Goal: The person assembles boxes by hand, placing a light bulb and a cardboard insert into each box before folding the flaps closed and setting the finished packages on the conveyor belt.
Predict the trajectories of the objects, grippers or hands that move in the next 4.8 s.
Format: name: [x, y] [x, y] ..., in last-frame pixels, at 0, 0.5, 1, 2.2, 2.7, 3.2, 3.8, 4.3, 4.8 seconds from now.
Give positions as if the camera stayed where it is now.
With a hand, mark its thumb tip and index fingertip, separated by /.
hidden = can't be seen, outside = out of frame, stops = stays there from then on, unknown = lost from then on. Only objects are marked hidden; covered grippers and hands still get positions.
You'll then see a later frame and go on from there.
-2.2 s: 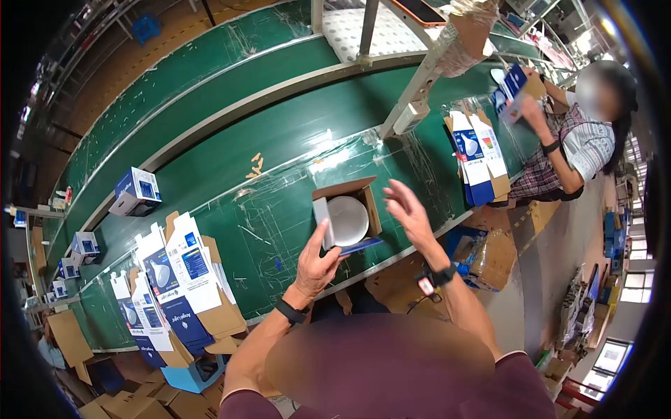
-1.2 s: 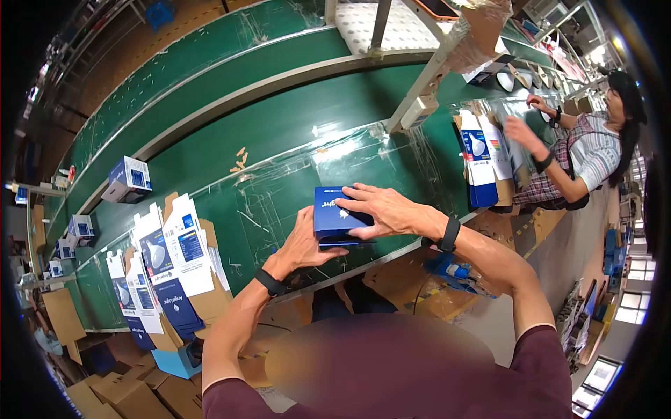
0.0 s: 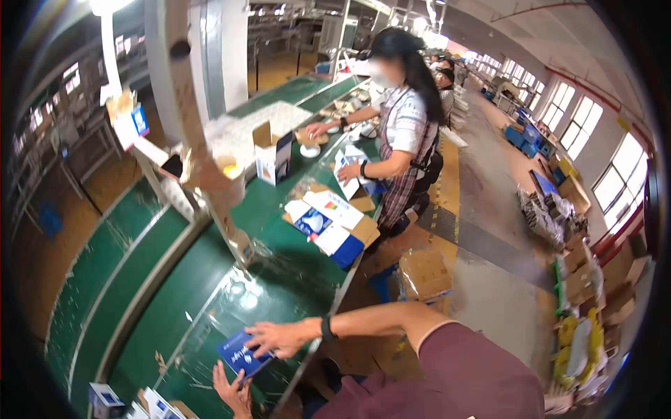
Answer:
blue and white light bulb box: [245, 354] [240, 340] [240, 347] [121, 363] stops
blue and white light bulb box: [273, 157] [273, 157] [273, 157] [273, 157] [257, 187] [261, 294] [252, 327] [262, 330] [262, 329]
left hand: [247, 377]/[240, 369] [240, 340]/[219, 338] [245, 333]/[217, 326] [178, 348]/[161, 345] [287, 322]/[277, 317] [280, 291]/[281, 286] [262, 329]/[262, 332] [269, 329]/[265, 330] [251, 354]/[224, 337]
right hand: [278, 356]/[259, 358] [249, 345]/[246, 331] [272, 345]/[271, 347] [270, 168]/[270, 151] [270, 167]/[268, 166] [294, 300]/[290, 299] [275, 329]/[258, 324] [273, 334]/[254, 322] [254, 326]/[253, 317]

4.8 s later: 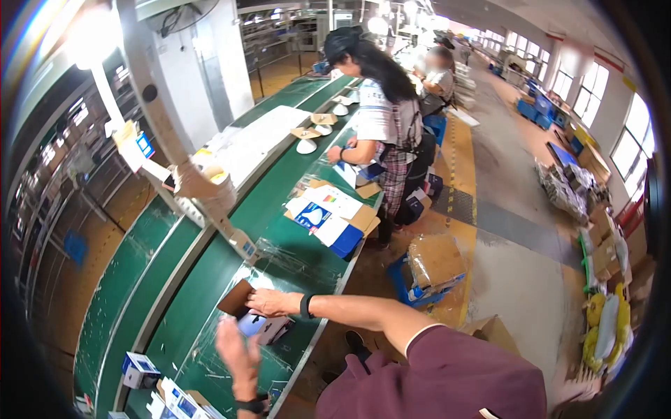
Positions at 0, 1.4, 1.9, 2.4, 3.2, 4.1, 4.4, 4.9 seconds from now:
blue and white light bulb box: [259, 317] [257, 328] [260, 333] [262, 335] [256, 323] [184, 328] [164, 325] [147, 341]
blue and white light bulb box: hidden [210, 235] [210, 235] [210, 235] [210, 235] [219, 165] [207, 236] [150, 320]
left hand: [245, 338]/[220, 322] [278, 348]/[272, 332] [278, 350]/[269, 331] [278, 356]/[266, 343] [270, 308]/[240, 311] [174, 319]/[156, 317] [156, 314]/[139, 314] [266, 326]/[272, 322]
right hand: [252, 315]/[252, 307] [249, 304]/[246, 306] [269, 342]/[253, 328] [281, 342]/[273, 340] [279, 308]/[271, 312] [269, 190]/[271, 184] [279, 255]/[278, 249] [283, 328]/[272, 326]

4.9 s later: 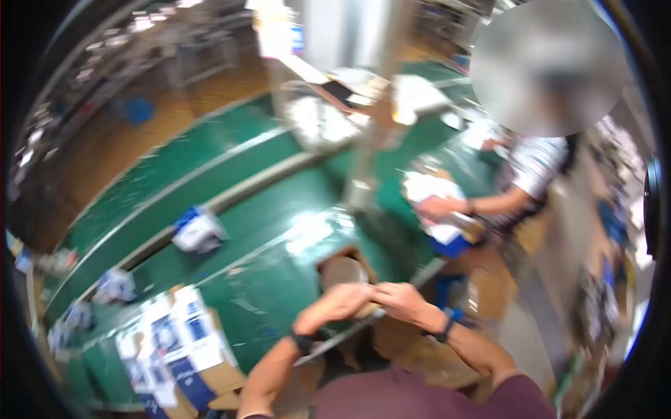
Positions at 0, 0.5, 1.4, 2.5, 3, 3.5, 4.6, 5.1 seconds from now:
blue and white light bulb box: [346, 281] [316, 397] [393, 347] [339, 293] [334, 296] [308, 306] [329, 291] [251, 255]
left hand: [368, 295]/[372, 291] [351, 288]/[348, 288] [250, 256]/[251, 245] [335, 325]/[332, 311] [326, 322]/[330, 299] [316, 325]/[301, 307] [346, 289]/[315, 272] [247, 247]/[227, 228]
right hand: [380, 302]/[372, 296] [361, 300]/[361, 287] [348, 278]/[345, 269] [342, 293]/[340, 269] [328, 286]/[318, 277] [328, 319]/[319, 311] [346, 296]/[336, 287] [380, 319]/[375, 315]

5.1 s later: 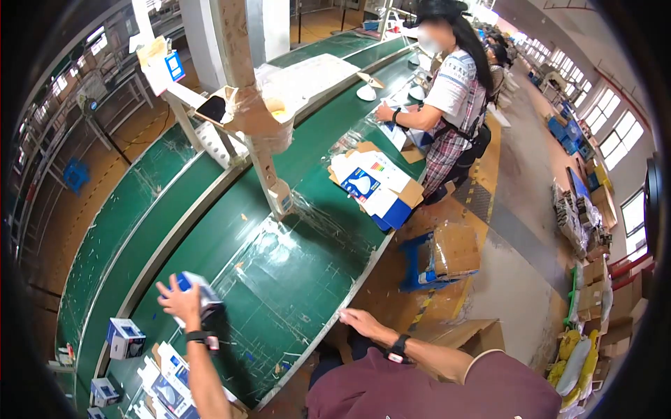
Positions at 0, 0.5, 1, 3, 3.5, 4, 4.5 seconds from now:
blue and white light bulb box: [197, 297] [168, 296] [152, 320] stops
blue and white light bulb box: hidden hidden hidden [334, 104] [334, 104] [301, 125] [320, 175]
left hand: [196, 288]/[173, 277] [158, 282]/[141, 280] [200, 286]/[180, 282] unknown
right hand: [342, 315]/[338, 311] [338, 323]/[336, 319] [365, 329]/[365, 326] [399, 303]/[400, 303] [371, 232]/[364, 230] [311, 103]/[320, 102] [356, 173]/[350, 170]

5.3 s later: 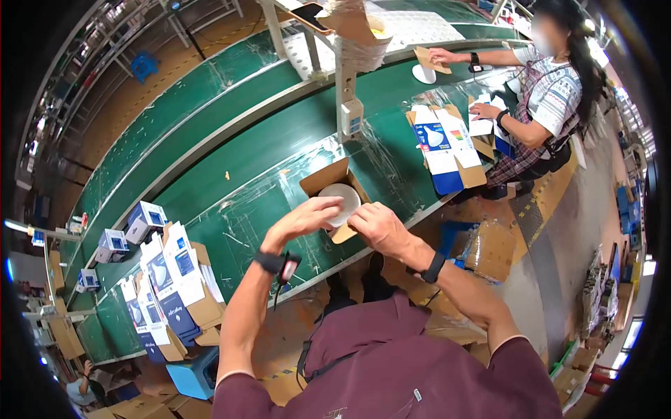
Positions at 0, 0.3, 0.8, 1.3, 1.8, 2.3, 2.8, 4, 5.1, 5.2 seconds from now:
blue and white light bulb box: [337, 201] [337, 208] [338, 211] [335, 213] [335, 212] [323, 221] [315, 226] [320, 233] stops
left hand: [339, 215]/[347, 209] [348, 207]/[348, 217] [352, 222]/[354, 219] [230, 173]/[230, 155] [328, 249]/[326, 242] [323, 258]/[320, 248] [314, 251]/[311, 220] [304, 262]/[294, 233] [303, 266]/[303, 249] [309, 264]/[303, 243]
right hand: [359, 229]/[354, 222] [351, 217]/[356, 204] [359, 228]/[350, 200] [347, 206]/[344, 192] [351, 242]/[346, 235] [334, 228]/[339, 199] [319, 205]/[310, 200] [345, 255]/[331, 237] [348, 247]/[331, 237] [356, 253]/[335, 238]

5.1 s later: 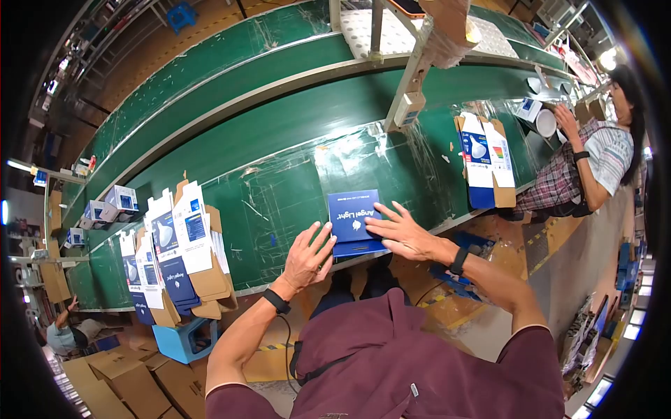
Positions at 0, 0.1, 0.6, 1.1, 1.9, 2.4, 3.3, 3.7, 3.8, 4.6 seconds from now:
blue and white light bulb box: [355, 221] [356, 222] [345, 215] [337, 215] [233, 141] [199, 139] stops
blue and white light bulb box: [535, 113] [535, 113] [535, 113] [535, 113] [535, 113] [535, 113] [512, 60] [486, 138] [451, 159] [311, 254]
left hand: [330, 256]/[335, 238] [336, 255]/[336, 233] [346, 223]/[331, 203] [379, 199]/[357, 174] [242, 111]/[225, 104] [227, 96]/[200, 92] [438, 188]/[433, 176] [446, 175]/[444, 157] [427, 185]/[428, 172] [359, 215]/[361, 215]
right hand: [383, 246]/[368, 232] [388, 253]/[371, 234] [358, 220]/[372, 200] [374, 221]/[367, 209] [420, 238]/[407, 241] [472, 140]/[473, 133] [503, 60]/[503, 56] [478, 172]/[479, 171] [453, 195]/[451, 193] [360, 226]/[343, 209]

